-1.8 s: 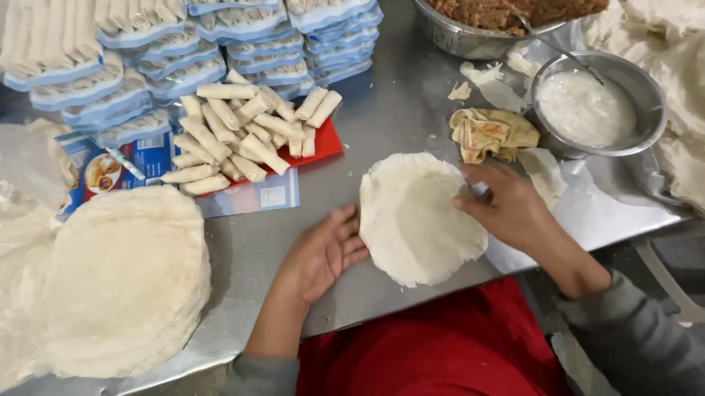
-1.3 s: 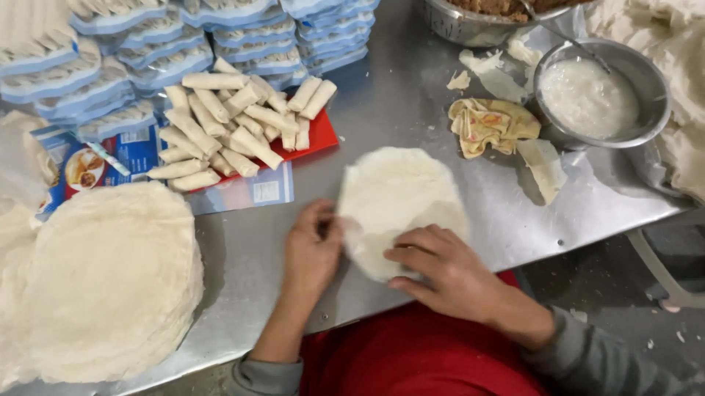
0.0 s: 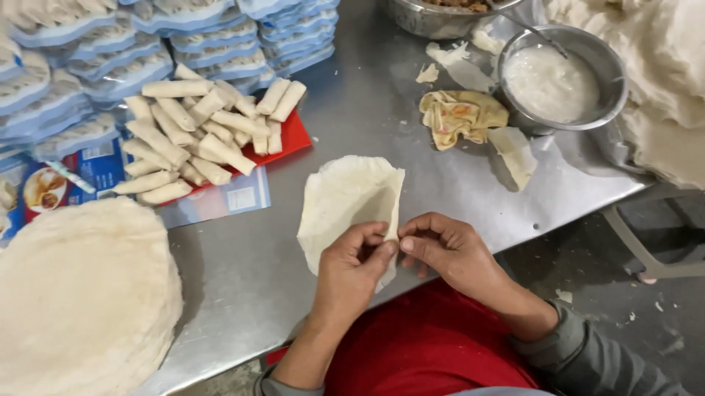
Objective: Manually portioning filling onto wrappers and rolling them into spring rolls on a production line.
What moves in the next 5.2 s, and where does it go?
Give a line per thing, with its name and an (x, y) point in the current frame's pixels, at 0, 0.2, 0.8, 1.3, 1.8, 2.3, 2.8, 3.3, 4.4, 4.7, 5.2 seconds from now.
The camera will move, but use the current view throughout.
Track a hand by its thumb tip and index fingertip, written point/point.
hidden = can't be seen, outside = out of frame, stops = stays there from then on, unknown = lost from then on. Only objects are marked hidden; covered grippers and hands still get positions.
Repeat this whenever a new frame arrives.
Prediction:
thin white spring roll wrapper: (350, 216) (348, 213) (341, 232) (342, 237) (356, 251) (394, 221) (402, 243) (395, 225) (374, 215) (375, 227) (373, 221)
thin white spring roll wrapper with a small tear: (350, 216) (349, 213) (343, 231) (344, 235) (353, 246) (367, 248) (376, 221) (367, 227) (169, 272) stops
left hand: (394, 247)/(384, 227) (396, 248)/(395, 243) (393, 280)/(389, 254) (377, 234)/(373, 218) (382, 238)/(368, 209) (345, 244)/(353, 234) (386, 245)/(396, 219) (342, 215)/(347, 193) (348, 257)/(338, 247) (349, 266)/(345, 243) (400, 299)/(391, 270)
right hand: (402, 243)/(398, 236) (402, 239)/(396, 236) (403, 235)/(400, 240) (402, 230)/(398, 211) (387, 232)/(376, 224) (418, 216)/(413, 209) (402, 230)/(395, 206) (414, 194)/(417, 178) (374, 298)/(358, 265) (491, 153)/(484, 145) (395, 190)/(392, 147)

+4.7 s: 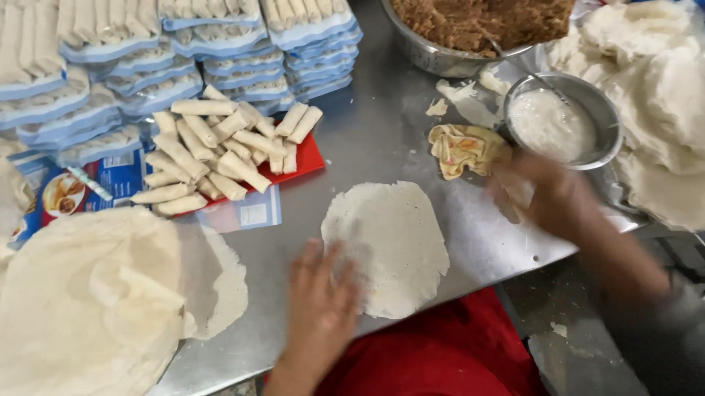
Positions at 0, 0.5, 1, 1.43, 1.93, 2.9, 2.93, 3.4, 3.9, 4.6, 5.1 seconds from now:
thin white spring roll wrapper: (386, 247) (383, 242) (383, 245) (384, 247) (384, 247) (384, 247) (384, 247) (384, 247) (384, 247) (379, 219) (376, 215)
metal fork: (527, 70) (527, 70) (520, 59) (515, 50) outside (446, 228) (438, 227) (436, 244) hidden hidden (531, 34)
left hand: (358, 283)/(356, 261) (406, 319)/(400, 290) (405, 322)/(398, 291) (405, 324)/(391, 290) (404, 323)/(390, 287) (402, 281)/(382, 236) (403, 282)/(379, 235) (407, 288)/(388, 255) (374, 308)/(378, 300) (371, 252)/(367, 250) (342, 244)/(346, 236)
right hand: (498, 184)/(491, 176) (406, 213)/(405, 172) (404, 229)/(395, 178) (536, 64)/(537, 58) outside (491, 213)/(464, 211) (485, 215)/(455, 218) (475, 211)/(441, 227) (548, 46)/(535, 50) (404, 243)/(412, 238) (423, 222)/(419, 214)

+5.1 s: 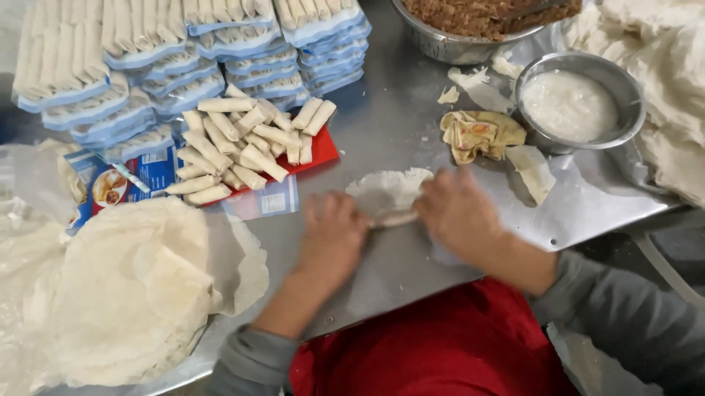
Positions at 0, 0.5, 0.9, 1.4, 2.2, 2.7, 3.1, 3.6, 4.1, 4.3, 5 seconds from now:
thin white spring roll wrapper: (389, 200) (381, 238) (385, 231) (387, 241) (388, 240) (390, 226) (389, 219) (388, 195) (216, 149) hidden hidden
thin white spring roll wrapper with a small tear: (209, 264) (209, 264) (209, 264) (209, 264) (209, 264) (209, 264) (209, 264) (209, 264) (209, 264) (209, 264) (407, 307)
left hand: (357, 229)/(361, 222) (343, 286)/(364, 265) (393, 280)/(405, 259) (406, 280)/(407, 259) (398, 312)/(396, 290) (400, 256)/(382, 222) (388, 235)/(378, 207) (386, 210)/(380, 184) (258, 166)/(232, 143) (271, 223)/(247, 192) (383, 330)/(399, 281)
right hand: (435, 206)/(432, 198) (425, 254)/(404, 253) (415, 291)/(408, 234) (379, 230)/(351, 198) (409, 274)/(402, 264) (401, 227)/(411, 232) (394, 214)/(404, 214) (392, 188)/(396, 187) (420, 212)/(420, 184) (422, 213)/(419, 185) (446, 302)/(449, 303)

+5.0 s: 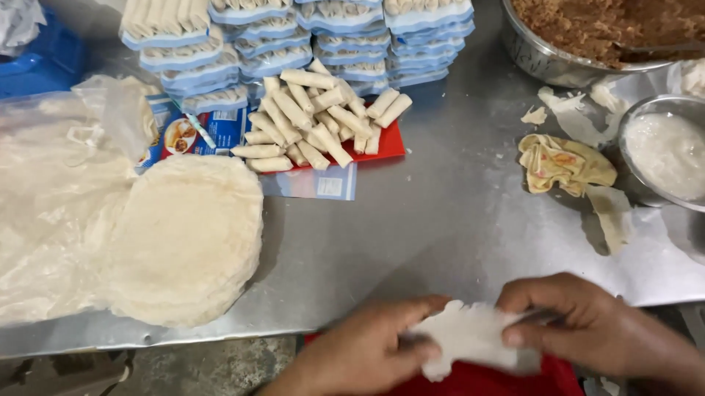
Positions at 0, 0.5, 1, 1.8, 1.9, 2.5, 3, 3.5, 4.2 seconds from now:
thin white spring roll wrapper with a small tear: (471, 335) (466, 196) (458, 225) (451, 226) (450, 222) (454, 228) stops
metal fork: (664, 48) (664, 48) (664, 48) (664, 48) (664, 48) (674, 3) (654, 11) (651, 51) (518, 239)
left hand: (436, 351)/(457, 303) (425, 239)/(441, 229) (442, 290)/(428, 260) (454, 320)/(453, 257) (451, 332)/(460, 273) (454, 303)/(464, 290) (448, 328)/(466, 288) (449, 334)/(467, 288) (474, 263)/(461, 215)
right hand: (505, 338)/(505, 339) (521, 242)/(501, 237) (633, 173)/(643, 155) (457, 235)/(456, 186) (476, 244)/(472, 184) (696, 40)/outside outside/(674, 10) (695, 55)/(657, 51) (562, 231)/(516, 231)

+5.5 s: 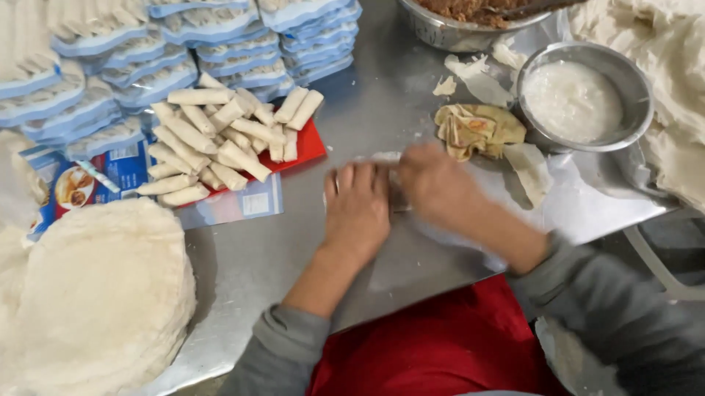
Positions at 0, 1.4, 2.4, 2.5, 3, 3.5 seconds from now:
thin white spring roll wrapper with a small tear: (391, 181) (374, 232) (391, 222) (386, 219) (388, 234) (389, 223)
left hand: (382, 192)/(383, 169) (336, 273)/(345, 253) (410, 274)/(411, 247) (411, 273)/(410, 248) (408, 273)/(411, 248) (423, 292)/(389, 228)
right hand: (403, 184)/(406, 189) (410, 256)/(393, 238) (470, 182)/(454, 150) (418, 260)/(389, 222) (377, 241)/(345, 207) (412, 253)/(401, 248)

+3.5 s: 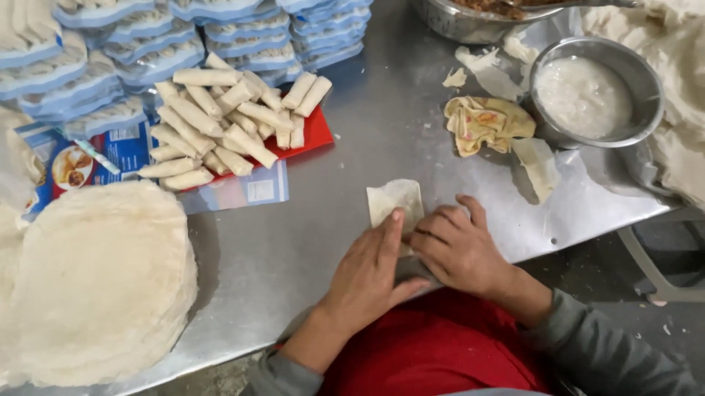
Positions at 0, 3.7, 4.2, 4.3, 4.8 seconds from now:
round pale spring roll wrapper: (105, 280) (92, 276) (11, 262) outside outside
left hand: (429, 283)/(398, 217) (101, 276)/(98, 275) outside outside outside

